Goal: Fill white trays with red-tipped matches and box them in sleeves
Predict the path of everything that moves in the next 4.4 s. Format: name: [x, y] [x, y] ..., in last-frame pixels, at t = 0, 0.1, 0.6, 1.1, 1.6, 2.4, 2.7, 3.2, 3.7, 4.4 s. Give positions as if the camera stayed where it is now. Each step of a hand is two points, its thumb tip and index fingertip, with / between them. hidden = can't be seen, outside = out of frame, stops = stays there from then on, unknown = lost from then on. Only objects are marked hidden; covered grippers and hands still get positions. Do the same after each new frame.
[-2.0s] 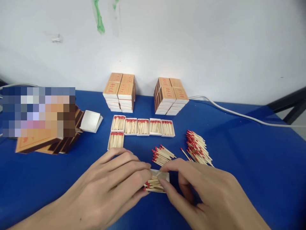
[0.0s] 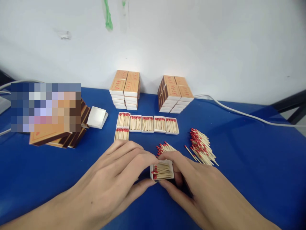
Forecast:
white match tray: [162, 171] [161, 171] [162, 172] [162, 171] [163, 171] [158, 176] [156, 173] [158, 180] [158, 185] [157, 185]
bunch of red-tipped matches: [162, 172] [161, 172] [162, 172] [163, 171] [163, 171] [158, 177] [156, 174] [158, 181] [158, 185] [157, 185]
bunch of red-tipped matches: [166, 149] [166, 149] [166, 149] [166, 149] [166, 149] [166, 149] [166, 149] [166, 149] [167, 155] [172, 152]
left hand: [150, 175]/[158, 167] [148, 175]/[157, 169] [144, 175]/[155, 177] [140, 178]/[158, 172] [149, 171]/[156, 173] [153, 177]/[159, 168] [152, 174]/[156, 174] [150, 182]/[156, 179] [152, 189]/[158, 189] [144, 181]/[151, 172]
right hand: [165, 176]/[159, 163] [167, 176]/[160, 157] [166, 179]/[159, 154] [164, 177]/[160, 170] [163, 179]/[162, 174] [163, 183]/[159, 177] [178, 161]/[171, 154] [188, 147]/[187, 150] [167, 155]/[171, 156] [177, 151]/[176, 157]

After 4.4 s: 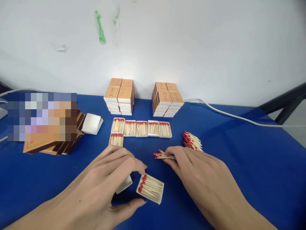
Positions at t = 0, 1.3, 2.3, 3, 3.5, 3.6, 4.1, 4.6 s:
white match tray: [150, 188] [153, 180] [155, 176] [155, 184] [156, 181] [156, 181] [155, 175] [154, 177]
bunch of red-tipped matches: [164, 155] [151, 180] [155, 176] [155, 184] [156, 180] [156, 180] [154, 175] [153, 177]
left hand: [138, 186]/[144, 176] [142, 183]/[145, 174] [143, 181]/[152, 178] [143, 183]/[154, 186] [145, 185]/[155, 187] [146, 187]/[155, 187] [142, 183]/[155, 170] [144, 182]/[152, 176]
right hand: [169, 154]/[170, 160] [154, 176]/[155, 179] [161, 178]/[159, 177] [162, 189]/[161, 194] [165, 185]/[162, 193] [164, 185]/[161, 193] [161, 187]/[164, 193] [164, 180]/[165, 192]

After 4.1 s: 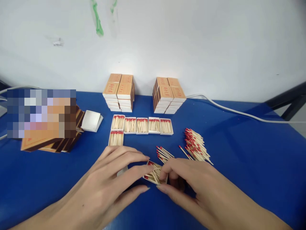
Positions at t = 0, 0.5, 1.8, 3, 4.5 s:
white match tray: [155, 173] [155, 175] [158, 181] [157, 183] [158, 180]
bunch of red-tipped matches: [155, 173] [154, 175] [154, 180] stops
left hand: [142, 181]/[155, 168] [144, 180]/[152, 174] [148, 185]/[148, 188] [146, 186]/[151, 187] [143, 184]/[157, 185]
right hand: [162, 185]/[165, 191] [165, 178]/[166, 190] [159, 172]/[154, 179] [160, 174]/[160, 183] [157, 183]/[160, 192]

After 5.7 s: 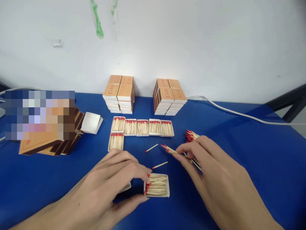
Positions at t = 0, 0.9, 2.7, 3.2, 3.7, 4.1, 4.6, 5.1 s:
white match tray: [157, 185] [156, 182] [157, 180] [157, 180] [157, 180] [157, 180] [159, 187] [161, 193]
small bunch of red-tipped matches: [171, 151] [152, 183] hidden hidden hidden hidden hidden hidden
single red-tipped match: hidden [135, 180] hidden hidden [153, 205] hidden hidden hidden
right hand: [179, 153]/[179, 157] [162, 174]/[161, 184] unknown

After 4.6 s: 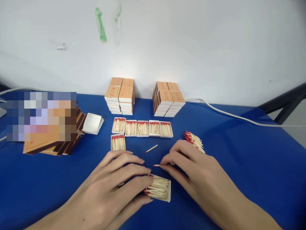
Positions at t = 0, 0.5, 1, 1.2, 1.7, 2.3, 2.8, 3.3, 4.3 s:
white match tray: [158, 188] [160, 194] [155, 183] [155, 185] [155, 188] [156, 190] [157, 189] [156, 187] [155, 177]
left hand: [146, 190]/[155, 183] [147, 196]/[154, 186] [141, 186]/[135, 190] [142, 184]/[138, 187] [141, 187]/[141, 192] [139, 189]/[147, 178] [141, 192]/[146, 176] [141, 195]/[146, 170] [128, 148]/[114, 124]
right hand: [166, 162]/[163, 167] [156, 148]/[157, 149] [163, 177]/[163, 185] [163, 172]/[162, 183] [161, 174]/[161, 185] [158, 188]/[149, 198] [155, 186]/[150, 189] [158, 180]/[153, 183] [145, 201]/[145, 163]

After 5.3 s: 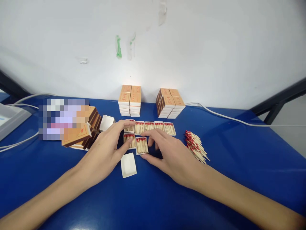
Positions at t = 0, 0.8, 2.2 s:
left hand: [134, 136]/[137, 124] [133, 133]/[128, 116] [127, 165]/[119, 176]
right hand: [145, 154]/[140, 137] [146, 153]/[143, 135] [189, 141]/[188, 144]

